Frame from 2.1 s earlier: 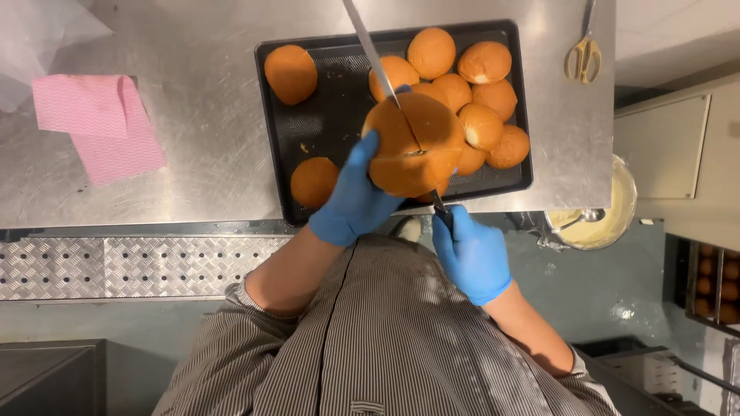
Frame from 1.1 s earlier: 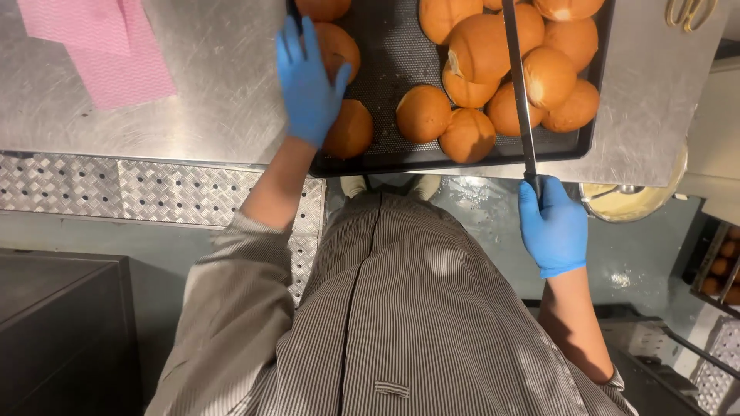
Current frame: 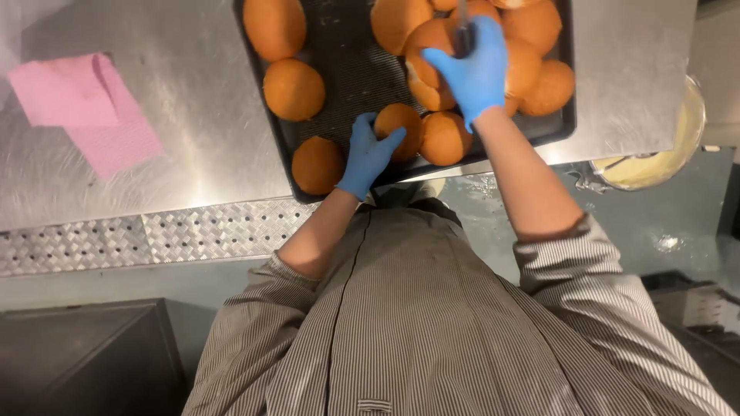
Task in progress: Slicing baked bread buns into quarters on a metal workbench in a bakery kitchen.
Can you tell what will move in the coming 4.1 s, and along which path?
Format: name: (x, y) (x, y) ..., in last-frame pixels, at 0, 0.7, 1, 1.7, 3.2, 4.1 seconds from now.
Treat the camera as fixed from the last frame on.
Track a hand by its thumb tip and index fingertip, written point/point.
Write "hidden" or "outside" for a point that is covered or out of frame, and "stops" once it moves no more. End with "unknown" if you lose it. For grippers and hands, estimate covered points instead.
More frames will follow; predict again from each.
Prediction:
long bread knife: (464, 17) outside outside outside (381, 66) (404, 84)
golden round bun: (431, 50) (576, 12) (554, 21) (574, 34) stops
golden round bun: (492, 21) (492, 21) (492, 21) outside (582, 9) (582, 9)
golden round bun: (422, 17) (422, 17) (422, 17) outside (471, 44) (471, 44)
golden round bun: (399, 22) (399, 22) (359, 46) (357, 58) (352, 80) (398, 94)
golden round bun: (398, 129) (342, 155) stops
left hand: (399, 132)/(374, 115) (354, 126)/(327, 102) (382, 52)/(349, 0) outside (299, 93)/(356, 45) (362, 102)/(393, 95)
right hand: (432, 47)/(467, 27) (565, 9)/outside (525, 16)/outside outside (461, 200)/(462, 177) (471, 217)/(470, 198)

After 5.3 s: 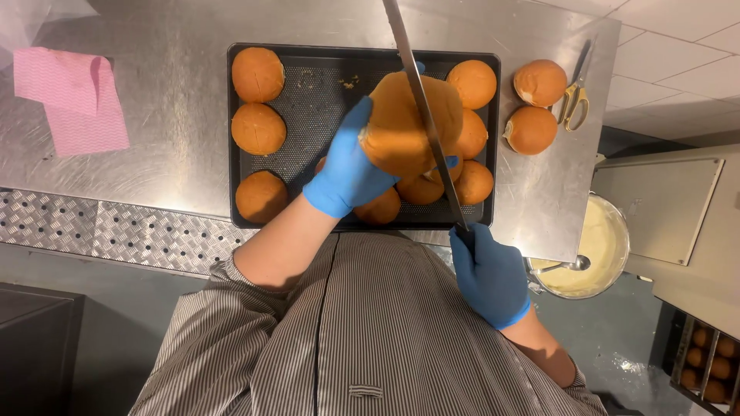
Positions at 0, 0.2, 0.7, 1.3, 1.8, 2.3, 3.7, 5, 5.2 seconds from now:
long bread knife: (427, 118) (422, 116) (414, 148) (433, 131) (444, 130) (427, 138) (450, 111) (508, 77) (516, 72)
golden round bun: (412, 122) (417, 132) (402, 120) (430, 132) (418, 108) (403, 101) (316, 78) (317, 59) (317, 59)
golden round bun: (330, 164) (330, 164) (330, 164) (330, 164) (330, 164) (330, 164) (330, 164) (330, 173) (356, 158)
golden round bun: (431, 120) (431, 120) (431, 120) (431, 120) (431, 120) (431, 120) (431, 120) (457, 99) (489, 81)
left hand: (369, 100)/(414, 98) (378, 108)/(424, 105) (355, 96)/(411, 91) (347, 104)/(431, 105) (370, 89)/(425, 85) (358, 90)/(422, 87) (309, 65)/(304, 54) (323, 174)/(330, 164) (343, 151)/(361, 152)
right hand: (455, 239)/(460, 231) (448, 229)/(454, 223) (453, 253)/(459, 247) (470, 242)/(474, 234) (459, 242)/(461, 231) (454, 249)/(461, 248) (466, 185)/(471, 183) (466, 87)/(479, 85) (484, 88)/(511, 69)

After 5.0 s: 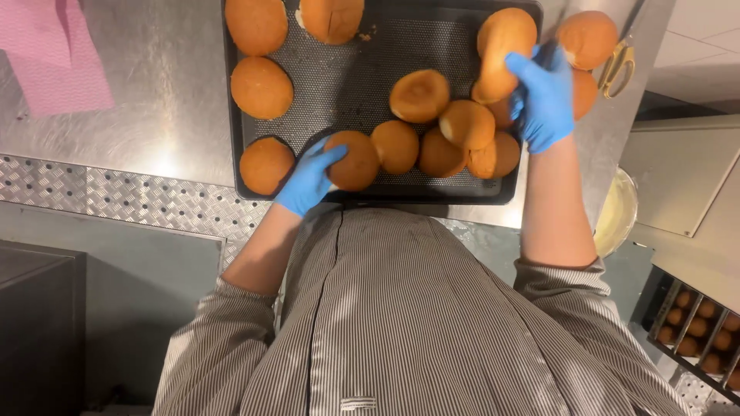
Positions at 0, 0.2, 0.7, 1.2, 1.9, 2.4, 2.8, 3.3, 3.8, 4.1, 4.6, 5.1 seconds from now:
long bread knife: (564, 46) (574, 40) (434, 17) (408, 5) (579, 38) (479, 108) (452, 117) (432, 122) (430, 113) (433, 142) (464, 116) (446, 124)
golden round bun: (351, 159) (380, 143) (402, 115) (365, 107) (416, 107) (464, 120) (449, 132) (434, 127) (449, 153) (411, 136) (452, 143) (448, 133)
golden round bun: (498, 69) (539, 49) (492, 60) stops
golden round bun: (419, 95) (419, 95) (426, 57) (411, 34) (558, 57) (565, 81) stops
left hand: (338, 149)/(345, 137) (362, 125)/(380, 124) (377, 100)/(404, 97) (336, 96)/(367, 87) (377, 84)/(417, 82) (394, 85)/(471, 68) (403, 113)/(458, 87) (374, 95)/(428, 89) (381, 125)/(444, 94) (351, 84)/(431, 75) (398, 109)/(460, 95) (386, 110)/(451, 94)
right hand: (514, 57)/(528, 54) (531, 57)/(569, 35) (424, 76)/(450, 64) (404, 65)/(436, 36) (529, 85)/(573, 72) (488, 222)/(491, 207) (474, 229)/(480, 219) (469, 248)/(473, 236) (472, 245)/(465, 239) (484, 250)/(488, 239) (486, 239)/(494, 237) (477, 248)/(483, 247)

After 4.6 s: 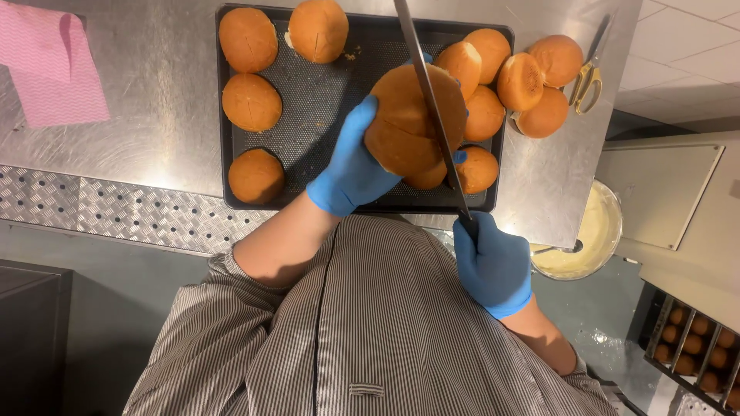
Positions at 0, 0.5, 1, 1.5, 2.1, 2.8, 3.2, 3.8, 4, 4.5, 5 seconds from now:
long bread knife: (434, 112) (418, 121) (404, 120) (441, 116) (414, 121) (408, 114) (379, 109) (478, 95) (500, 95) (444, 96) (449, 113)
golden round bun: (415, 120) (410, 111) (400, 118) (385, 110) (395, 101) (396, 101) (372, 103) (304, 97) (313, 103) stops
golden round bun: (388, 112) (388, 112) (388, 112) (388, 112) (388, 112) (388, 112) (388, 112) (388, 112) (405, 115) (410, 94) (437, 132)
left hand: (371, 100)/(427, 90) (360, 101)/(419, 88) (336, 96)/(402, 85) (327, 93)/(388, 75) (348, 82)/(408, 70) (349, 85)/(409, 78) (350, 114)/(358, 88) (352, 110)/(323, 65) (410, 155)/(420, 88) (371, 72)/(433, 67) (401, 108)/(445, 99)
right hand: (459, 225)/(468, 223) (453, 236)/(459, 235) (442, 236)/(449, 231) (465, 233)/(467, 222) (448, 241)/(455, 236) (436, 225)/(442, 219) (421, 198)/(431, 193) (484, 190)/(487, 198) (492, 188)/(493, 195) (454, 211)/(458, 203) (457, 222)/(463, 221)

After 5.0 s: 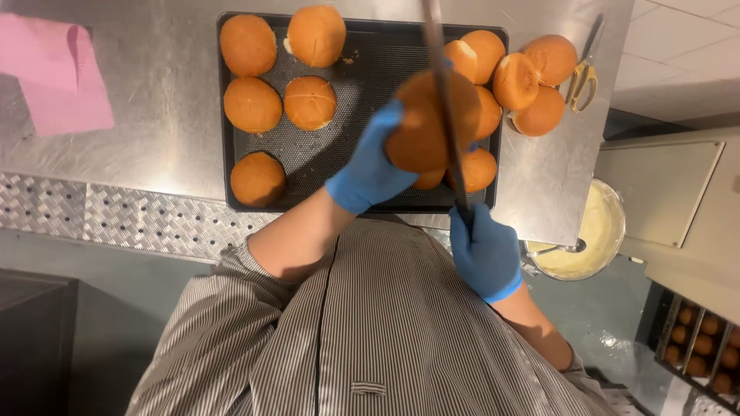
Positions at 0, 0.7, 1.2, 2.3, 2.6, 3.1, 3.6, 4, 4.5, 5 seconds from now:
long bread knife: (446, 110) (439, 112) (448, 129) (440, 124) (429, 122) (414, 143) (456, 117) (445, 121) (444, 115) (398, 119)
golden round bun: (431, 120) (442, 143) (407, 133) (440, 152) (432, 141) (401, 130) (426, 113) (431, 118) (444, 132) (397, 130)
left hand: (398, 105)/(441, 96) (406, 132)/(449, 109) (366, 102)/(421, 94) (402, 130)/(443, 120) (392, 123)/(437, 93) (354, 100)/(406, 102) (382, 97)/(435, 88) (382, 108)/(428, 96) (401, 124)/(444, 112) (357, 123)/(390, 104)
right hand: (456, 218)/(462, 217) (447, 221)/(454, 218) (473, 239)/(478, 232) (457, 232)/(464, 230) (451, 232)/(457, 227) (472, 237)/(478, 228) (464, 232)/(465, 223) (454, 235)/(459, 230) (447, 220)/(453, 214) (434, 215)/(442, 208)

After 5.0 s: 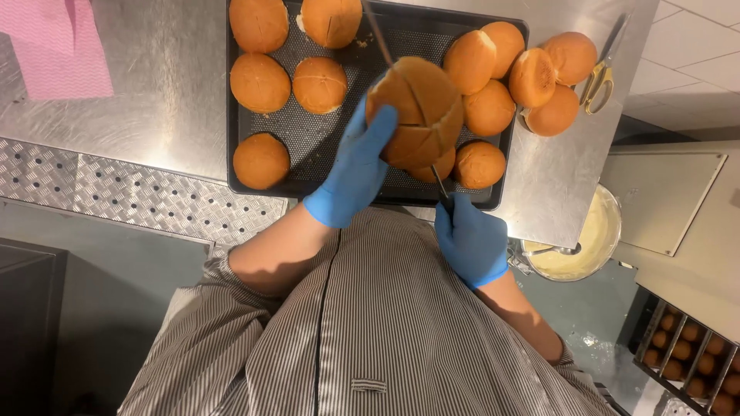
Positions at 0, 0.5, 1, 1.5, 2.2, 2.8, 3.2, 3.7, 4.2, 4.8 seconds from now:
long bread knife: (409, 104) (482, 118) (467, 57) (527, 72) (432, 114) (447, 110) (429, 120) (461, 117) (455, 124) (418, 120)
golden round bun: (414, 113) (325, 150) (314, 159) stops
golden round bun: hidden (437, 114) (438, 104) (424, 78) (422, 101) (455, 133) (432, 132) (452, 125) (463, 158) (431, 131)
left hand: (369, 105)/(403, 87) (339, 140)/(309, 108) (437, 119)/(419, 85) (380, 80)/(444, 65) (379, 91)/(435, 82) (408, 123)/(453, 103) (357, 93)/(438, 109) (406, 107)/(458, 98) (419, 144)/(459, 131) (367, 92)/(436, 103)
right hand: (439, 206)/(448, 200) (475, 173)/(484, 176) (451, 102)/(461, 109) (481, 162)/(479, 145) (453, 224)/(462, 221) (448, 218)/(456, 212) (463, 227)/(469, 224) (470, 225)/(479, 222) (463, 230)/(471, 232) (475, 229)/(486, 221)

